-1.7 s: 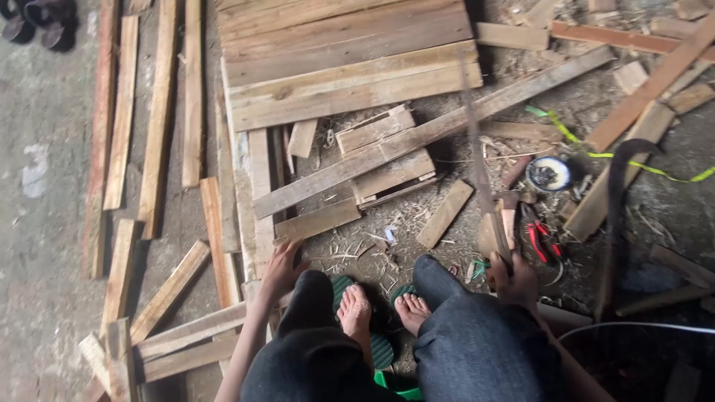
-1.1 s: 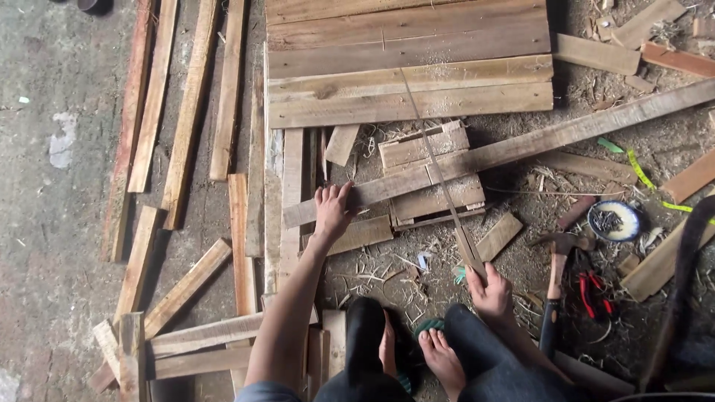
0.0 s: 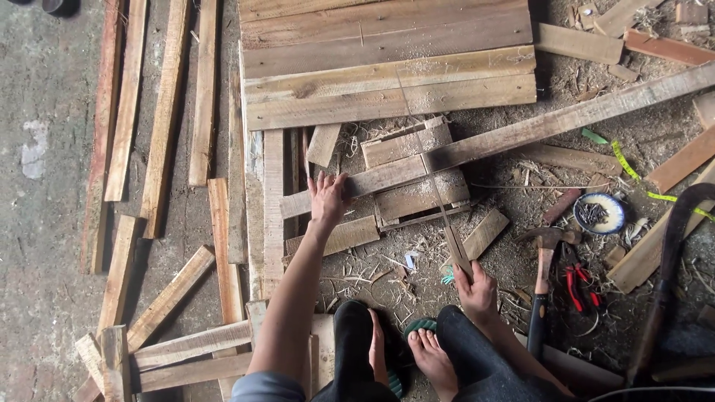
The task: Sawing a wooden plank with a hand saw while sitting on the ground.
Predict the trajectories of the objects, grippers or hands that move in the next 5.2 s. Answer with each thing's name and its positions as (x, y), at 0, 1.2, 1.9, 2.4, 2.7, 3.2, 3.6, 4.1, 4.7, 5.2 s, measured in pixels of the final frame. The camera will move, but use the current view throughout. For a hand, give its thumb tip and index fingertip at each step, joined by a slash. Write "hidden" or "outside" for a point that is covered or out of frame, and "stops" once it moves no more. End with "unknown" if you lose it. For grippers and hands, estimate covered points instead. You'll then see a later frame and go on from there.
hand saw: (436, 192) (437, 204) (425, 180) (430, 192) (424, 178) (425, 186) (422, 180) (435, 213) (437, 205) (436, 198)
left hand: (351, 204)/(346, 176) (384, 183)/(383, 163) (376, 177)/(374, 167) (379, 183)/(376, 171) (378, 181)/(375, 173) (378, 170)/(377, 172) (377, 165)/(378, 175) (377, 175)/(370, 177) (379, 181)/(377, 156) (380, 183)/(377, 158)
right hand: (453, 270)/(460, 273) (446, 262)/(454, 273) (452, 259)/(459, 270) (452, 273)/(458, 287) (444, 257)/(451, 271) (452, 276)/(454, 282) (449, 259)/(451, 266) (462, 297)/(467, 309) (467, 289)/(471, 301) (466, 291)/(469, 299)

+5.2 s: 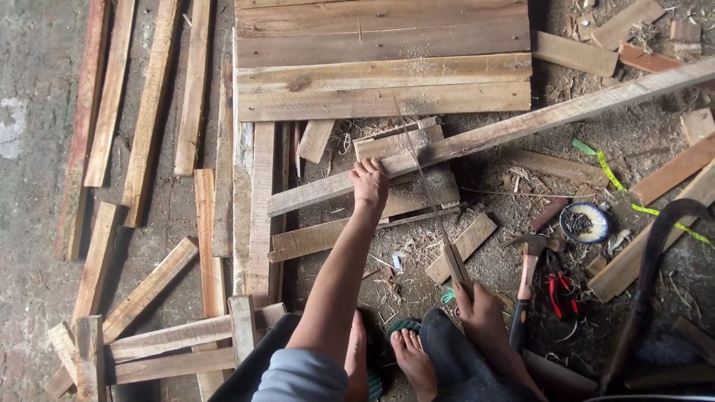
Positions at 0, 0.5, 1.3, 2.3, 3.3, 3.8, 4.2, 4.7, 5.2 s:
hand saw: (430, 199) (432, 201) (426, 195) (424, 192) (425, 192) (427, 194) (412, 157) (414, 157) (411, 148)
left hand: (374, 182)/(372, 155) (377, 172)/(369, 164) (375, 169)/(369, 176) (378, 180)/(372, 179) (371, 169)/(366, 173) (368, 169)/(369, 171) (366, 168)/(367, 169) (370, 166)/(362, 171) (370, 165)/(359, 169)
right hand: (456, 294)/(458, 301) (461, 295)/(462, 298) (454, 293)/(452, 297) (452, 287)/(459, 301) (454, 291)/(455, 293) (447, 288)/(454, 304) (429, 235)/(433, 249) (433, 232)/(433, 243) (429, 226)/(430, 240)

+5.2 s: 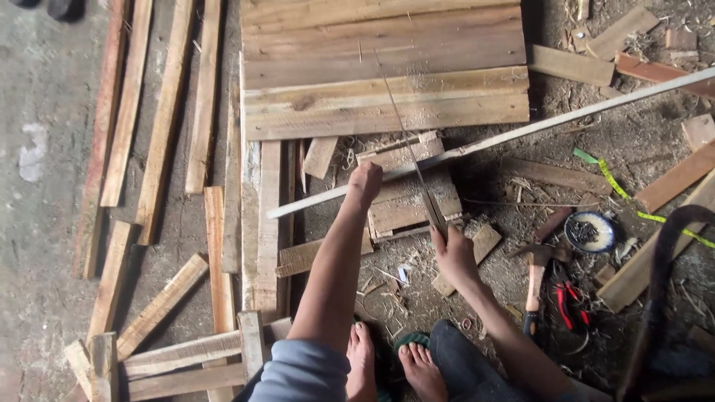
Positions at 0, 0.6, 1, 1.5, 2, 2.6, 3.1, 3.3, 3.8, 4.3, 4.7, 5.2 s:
hand saw: (412, 154) (422, 187) (411, 158) (412, 156) (410, 163) (413, 169) (417, 175) (434, 214) (434, 215) (430, 177) (433, 197) (424, 197)
left hand: (375, 174)/(364, 178) (372, 176)/(372, 179) (372, 181)/(370, 181) (369, 180)/(368, 180) (370, 181)/(364, 186) (372, 179)/(366, 182) (372, 183)/(373, 184) (373, 184)/(374, 185) (377, 187)/(377, 188) (379, 181)/(380, 188) (374, 188)/(371, 174) (375, 190)/(373, 185)
right hand: (433, 230)/(434, 243) (440, 269)/(447, 282) (429, 231)/(432, 247) (430, 234)/(434, 250) (428, 235)/(434, 250) (434, 248)/(435, 255) (438, 247)/(441, 264) (463, 308)/(474, 322) (464, 308)/(475, 321) (455, 269)/(454, 276) (459, 289)/(462, 300) (448, 284)/(454, 295)

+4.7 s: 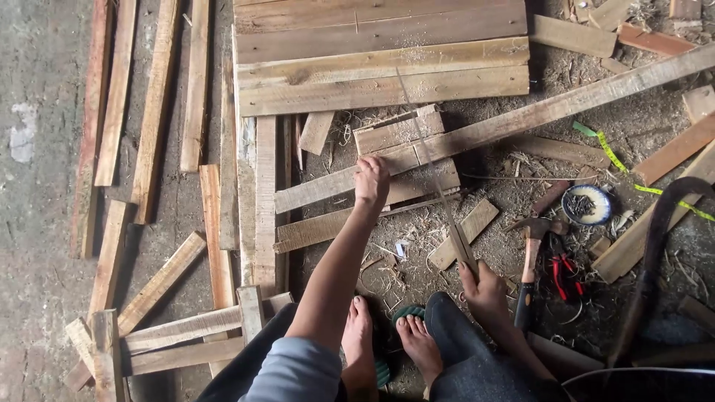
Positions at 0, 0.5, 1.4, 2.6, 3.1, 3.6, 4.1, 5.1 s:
hand saw: (436, 179) (426, 178) (415, 152) (432, 196) (427, 194) (422, 179) (421, 174) (414, 151)
left hand: (375, 168)/(371, 154) (375, 170)/(373, 165) (375, 169)/(371, 167) stops
right hand: (461, 271)/(465, 282) (451, 266)/(456, 277) (433, 226)/(440, 238) (452, 279)/(462, 293) (447, 278)/(457, 289) (443, 264)/(451, 275) (433, 261)/(443, 268) (432, 223)/(436, 238)

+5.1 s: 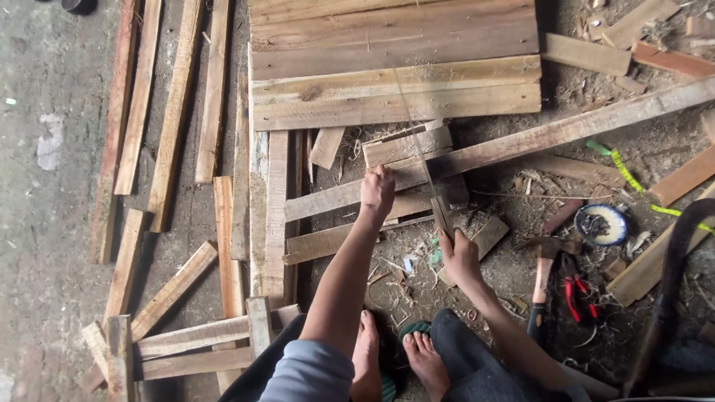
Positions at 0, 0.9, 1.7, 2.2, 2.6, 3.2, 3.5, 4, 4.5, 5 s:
hand saw: (422, 162) (427, 183) (423, 174) (423, 178) (415, 150) (440, 196) (446, 189) (447, 201) (437, 202) (428, 190)
long narrow wooden plank: (512, 146) (508, 147) (510, 151) (508, 146) (507, 151) (512, 163) (510, 167) (511, 172) (495, 166) (482, 148)
left hand: (381, 185)/(382, 182) (382, 181)/(382, 179) (383, 184)/(382, 182) (380, 183)/(380, 178) (382, 184)/(380, 181) (378, 180)/(380, 172) (376, 190)/(379, 175) (384, 195)/(383, 187) (370, 197)/(374, 186) (366, 190)/(368, 179)
right hand: (439, 233)/(443, 248) (448, 263)/(450, 276) (436, 260)/(444, 273) (441, 256)/(445, 269) (430, 234)/(436, 244) (459, 299)/(455, 306) (465, 295)/(461, 300) (465, 304)/(467, 312) (456, 297)/(462, 318) (449, 273)/(452, 296)

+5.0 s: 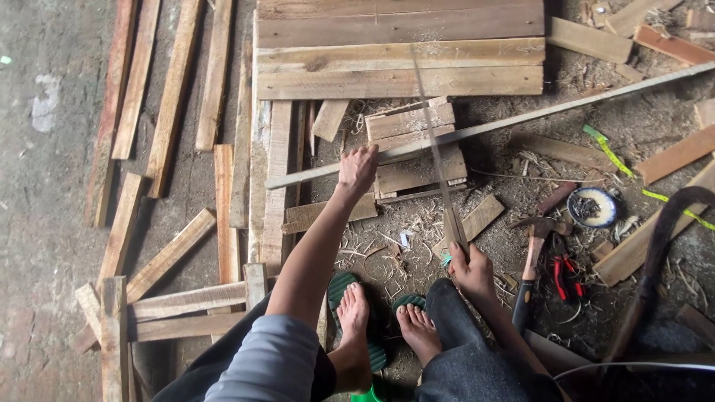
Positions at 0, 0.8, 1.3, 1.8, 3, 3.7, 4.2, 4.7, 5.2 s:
long narrow wooden plank: (492, 126) (496, 125) (486, 129) (500, 128) (503, 127) (500, 113) (502, 122) stops
short flat wooden slat: (328, 213) (328, 213) (328, 213) (328, 213) (328, 213) (328, 213) (328, 213) (334, 216) (367, 157)
left hand: (371, 162)/(375, 152) (280, 172)/(283, 149) (287, 158)/(274, 167) (285, 177)/(277, 175) (302, 166)/(308, 147) (371, 161)/(376, 148) (368, 197)/(377, 179) (328, 224)/(335, 201) (357, 175)/(360, 143)
right hand: (452, 244)/(453, 266) (453, 243)/(461, 254) (456, 243)/(463, 255) (457, 255)/(464, 272) (450, 248)/(454, 264) (446, 244)/(454, 257) stops

